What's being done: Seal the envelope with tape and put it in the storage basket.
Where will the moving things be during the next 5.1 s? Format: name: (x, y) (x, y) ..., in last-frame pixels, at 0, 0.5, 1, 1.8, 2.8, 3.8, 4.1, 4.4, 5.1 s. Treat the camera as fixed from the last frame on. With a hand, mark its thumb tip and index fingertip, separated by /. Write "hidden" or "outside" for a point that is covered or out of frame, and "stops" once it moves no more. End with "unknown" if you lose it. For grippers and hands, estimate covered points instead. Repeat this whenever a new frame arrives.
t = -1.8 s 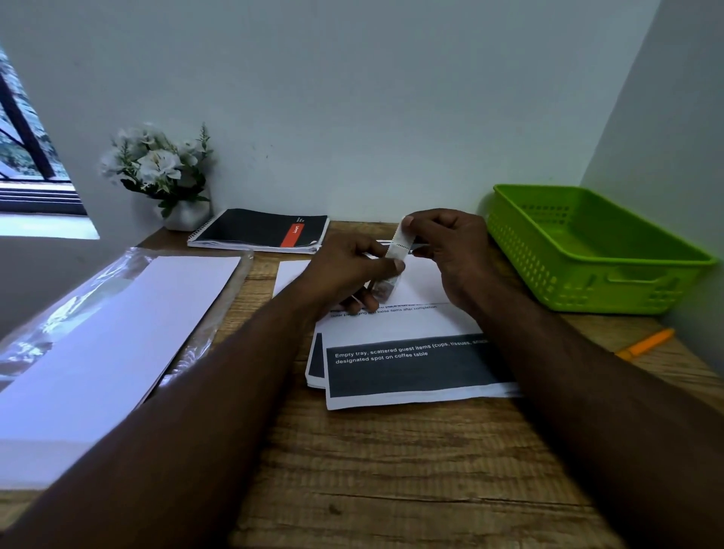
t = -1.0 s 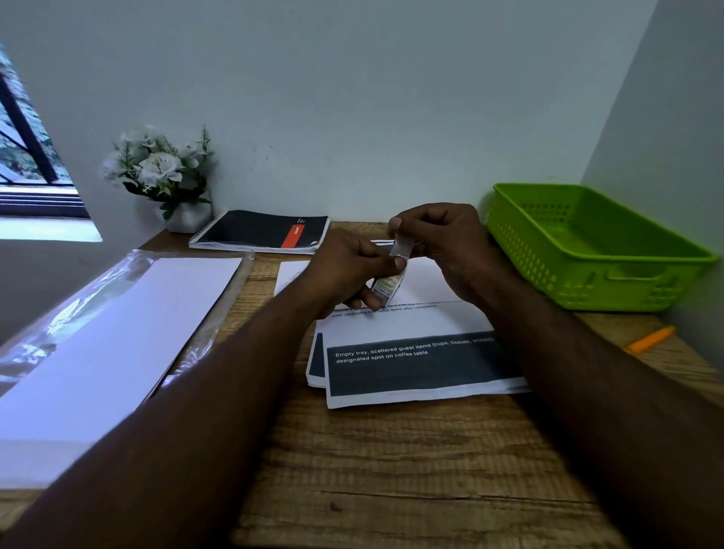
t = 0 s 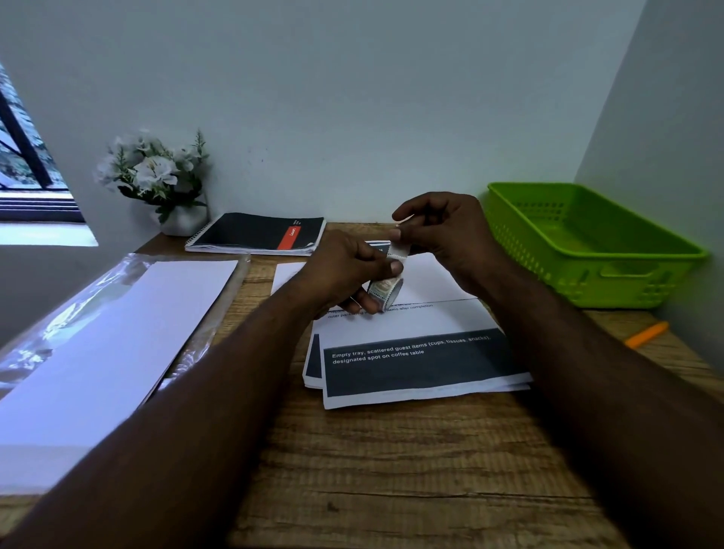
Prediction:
roll of stamp stickers: (384, 292) (372, 273) (323, 270) (260, 265) stops
small stamp sticker: (400, 242) (440, 210) (386, 236) (371, 255) (417, 239) (450, 268) stops
left hand: (400, 266)/(401, 270) (384, 245)/(383, 252) (292, 222)/(283, 253) (368, 253)/(364, 260) (402, 273)/(400, 232) (422, 270)/(423, 269) (427, 271)/(434, 262) (437, 276)/(448, 266) (435, 277)/(450, 274)
right hand: (392, 236)/(396, 220) (436, 192)/(452, 177) (384, 228)/(396, 244) (363, 267)/(372, 231) (426, 245)/(440, 230) (454, 270)/(448, 256) (451, 272)/(446, 263) (453, 270)/(446, 269) (465, 265)/(445, 261)

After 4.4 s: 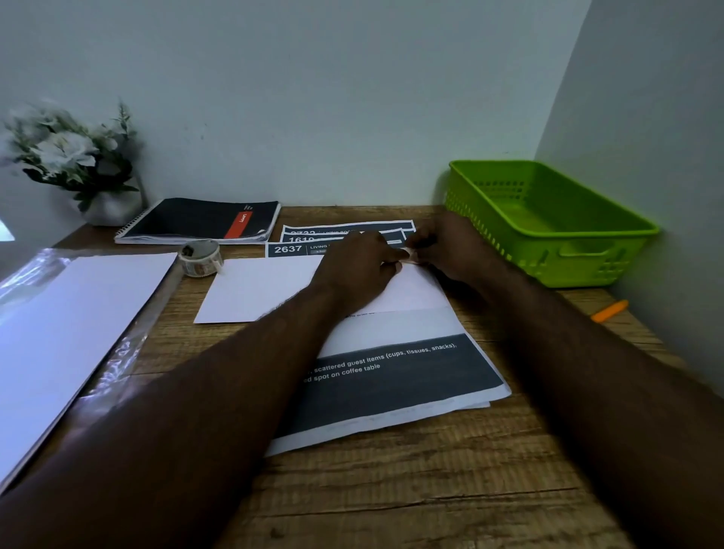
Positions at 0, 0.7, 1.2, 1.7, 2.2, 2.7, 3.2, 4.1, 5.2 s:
small stamp sticker: (409, 256) (408, 255) (410, 257) (409, 258) (409, 258) (409, 258) (417, 218) outside hidden
white envelope: (305, 282) (305, 282) (305, 282) (305, 282) (305, 282) (305, 282) (327, 269) (472, 21) hidden
left hand: (398, 261)/(409, 250) (396, 262)/(412, 258) (398, 261)/(409, 260) (395, 260)/(391, 248) (396, 263)/(386, 265) (397, 261)/(384, 224) (383, 228)/(376, 199) outside unknown
right hand: (414, 254)/(407, 253) (427, 248)/(407, 245) (415, 244)/(413, 239) (418, 267)/(414, 230) (407, 241)/(414, 231) (402, 261)/(408, 252) (409, 233)/(418, 216) (531, 114)/(541, 82) (587, 202)/(583, 185)

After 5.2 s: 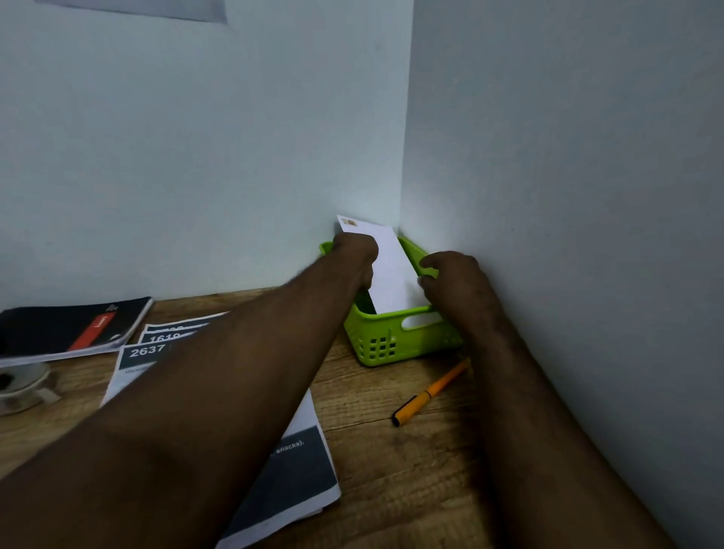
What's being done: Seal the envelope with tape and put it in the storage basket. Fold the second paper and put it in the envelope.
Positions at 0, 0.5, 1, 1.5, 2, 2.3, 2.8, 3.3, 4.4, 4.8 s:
printed paper sheet numbered 2637: (296, 419) (296, 419) (296, 419) (225, 398) (217, 400) (212, 400) (223, 404) (225, 397) (234, 403) (219, 403)
right hand: (423, 276)/(421, 260) (437, 275)/(434, 279) (414, 260)/(406, 260) (234, 346)/(230, 342) (224, 357)/(226, 335) (235, 338)/(217, 293) (222, 369)/(224, 368) (232, 351)/(216, 349) (239, 347)/(241, 355) (226, 353)/(228, 350)

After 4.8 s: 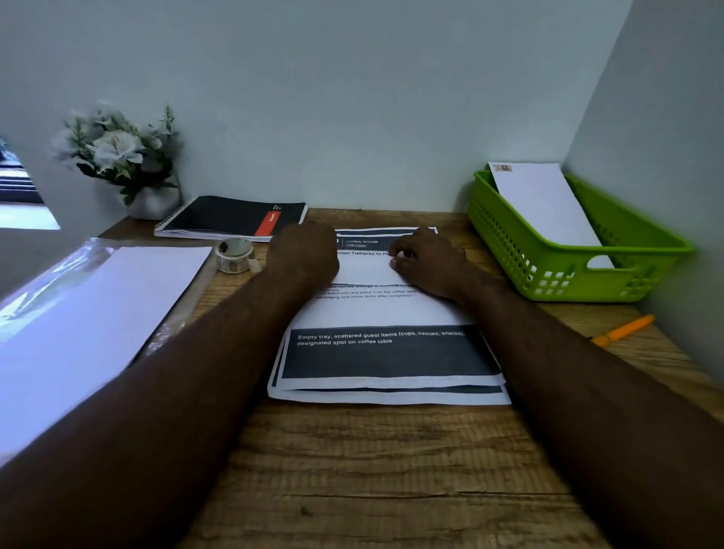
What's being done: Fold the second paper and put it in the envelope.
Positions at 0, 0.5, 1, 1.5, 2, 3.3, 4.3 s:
printed paper sheet numbered 2637: (376, 303) (377, 305) (379, 272) (379, 277) (375, 279) stops
left hand: (318, 250)/(319, 248) (358, 251)/(354, 240) (348, 239)/(353, 238) (361, 260)/(365, 249) (363, 261)/(364, 250) (336, 255)/(336, 248) (359, 248)/(344, 240)
right hand: (388, 261)/(386, 260) (392, 259)/(388, 249) (405, 241)/(397, 241) (394, 261)/(380, 260) (389, 265)/(369, 247) (385, 257)/(388, 250) (377, 260)/(379, 251)

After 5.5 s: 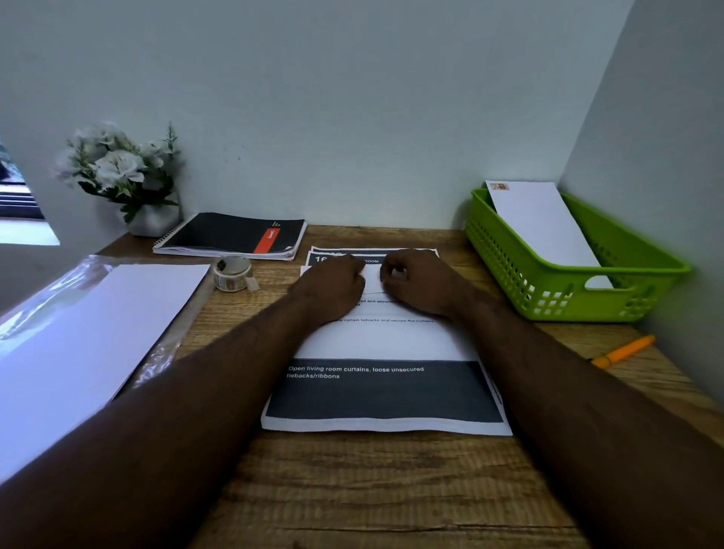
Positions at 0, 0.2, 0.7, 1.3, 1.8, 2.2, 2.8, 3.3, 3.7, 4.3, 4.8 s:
left hand: (359, 273)/(360, 269) (361, 276)/(361, 266) (362, 276)/(363, 263) (362, 275)/(375, 257) (338, 272)/(333, 256) (325, 268)/(328, 266) (359, 251)/(357, 259) (368, 279)/(369, 256) (369, 279)/(370, 257) (371, 277)/(385, 255) (370, 280)/(380, 254)
right hand: (387, 280)/(382, 281) (383, 276)/(368, 268) (380, 277)/(374, 264) (402, 264)/(402, 257) (387, 273)/(383, 258) (383, 277)/(383, 251) (386, 280)/(387, 278) (383, 267)/(373, 265) (431, 268)/(431, 276) (427, 260)/(420, 252) (432, 263)/(426, 264)

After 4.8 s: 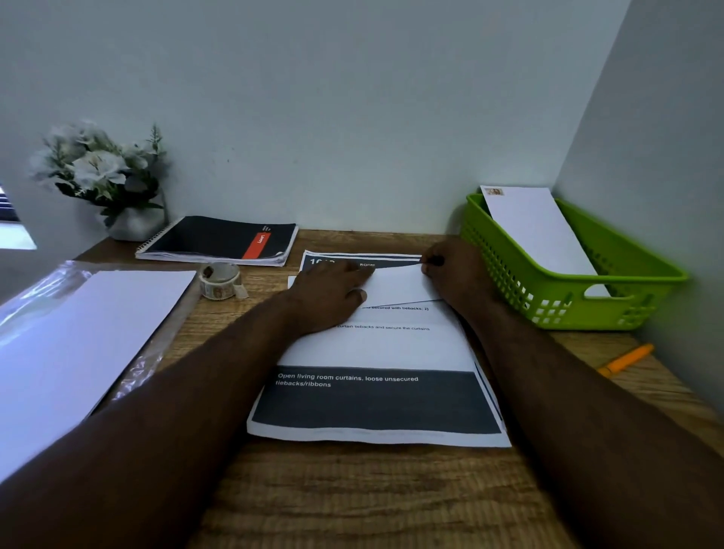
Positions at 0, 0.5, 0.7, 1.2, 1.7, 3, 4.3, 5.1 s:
printed paper sheet numbered 2637: (374, 286) (374, 291) (372, 291) (354, 294) (369, 294) (352, 307) (347, 320) (347, 320)
white envelope: (72, 353) (72, 353) (72, 353) (72, 353) (72, 353) (72, 353) (111, 232) (290, 229)
left hand: (363, 288)/(374, 260) (364, 289)/(375, 267) (364, 291)/(375, 269) (326, 278)/(324, 270) (360, 288)/(354, 276) (346, 293)/(317, 253) (90, 247)/(68, 247) (270, 230)/(257, 212)
right hand: (427, 270)/(420, 270) (438, 266)/(430, 270) (410, 266)/(403, 258) (386, 280)/(381, 270) (379, 282)/(380, 278) (365, 297)/(389, 264) (232, 318)/(234, 301) (320, 286)/(328, 217)

